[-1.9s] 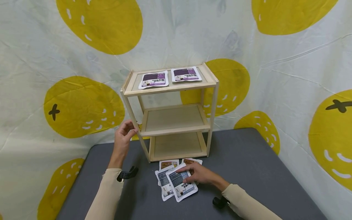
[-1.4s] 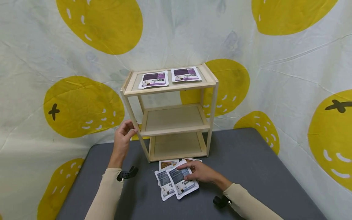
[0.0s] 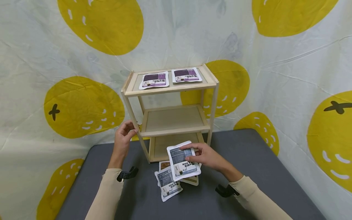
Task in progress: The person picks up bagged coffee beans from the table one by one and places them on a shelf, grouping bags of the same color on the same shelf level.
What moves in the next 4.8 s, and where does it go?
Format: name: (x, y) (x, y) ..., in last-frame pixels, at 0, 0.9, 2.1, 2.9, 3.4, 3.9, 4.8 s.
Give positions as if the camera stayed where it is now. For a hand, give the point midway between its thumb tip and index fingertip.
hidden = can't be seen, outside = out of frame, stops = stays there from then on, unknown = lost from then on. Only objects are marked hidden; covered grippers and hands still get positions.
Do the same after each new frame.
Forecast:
blue-gray and white coffee bag: (184, 161) (183, 144) (183, 126) (183, 119) (183, 116) (184, 115) (186, 116)
right hand: (187, 155) (187, 139) (189, 120) (188, 112) (189, 110) (191, 109) (195, 108)

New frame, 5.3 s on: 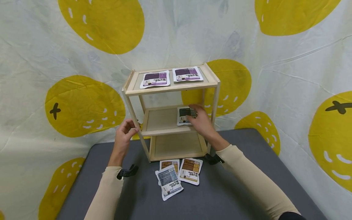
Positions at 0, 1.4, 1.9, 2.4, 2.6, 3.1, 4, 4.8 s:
right hand: (191, 111) (181, 136) (177, 154) (176, 163) (177, 165) (175, 171) (175, 173) (176, 175)

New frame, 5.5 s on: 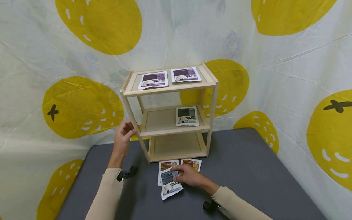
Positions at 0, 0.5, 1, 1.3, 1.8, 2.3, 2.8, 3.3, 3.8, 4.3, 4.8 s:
blue-gray and white coffee bag: (171, 182) (172, 181) (174, 178) (174, 177) (174, 175) (173, 169) (172, 163) (171, 152) (171, 140) (168, 132) (165, 125)
right hand: (175, 177) (177, 175) (180, 173) (180, 171) (180, 167) (180, 162) (179, 155) (179, 145) (180, 134) (177, 127) (174, 120)

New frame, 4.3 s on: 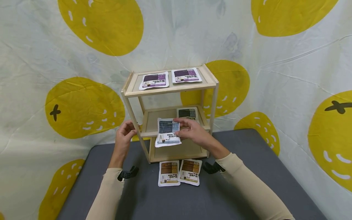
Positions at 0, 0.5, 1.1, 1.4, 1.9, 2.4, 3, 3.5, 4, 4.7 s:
blue-gray and white coffee bag: (168, 132) (166, 126) (163, 121) stops
right hand: (177, 127) (175, 121) (171, 115) (171, 115) (171, 116) (171, 118) (173, 120) (178, 134) (183, 150) (194, 160)

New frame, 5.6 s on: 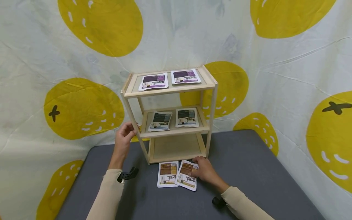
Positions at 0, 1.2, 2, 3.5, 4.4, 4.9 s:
orange-brown and white coffee bag: (188, 175) (185, 174) (188, 174) (186, 157) (185, 146) (185, 144)
right hand: (194, 169) (192, 170) (192, 169) (191, 152) (191, 142) (192, 140)

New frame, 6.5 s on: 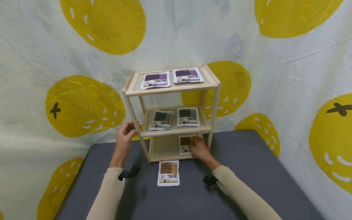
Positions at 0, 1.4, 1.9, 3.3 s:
right hand: (195, 141) (176, 165) (175, 170) (171, 172)

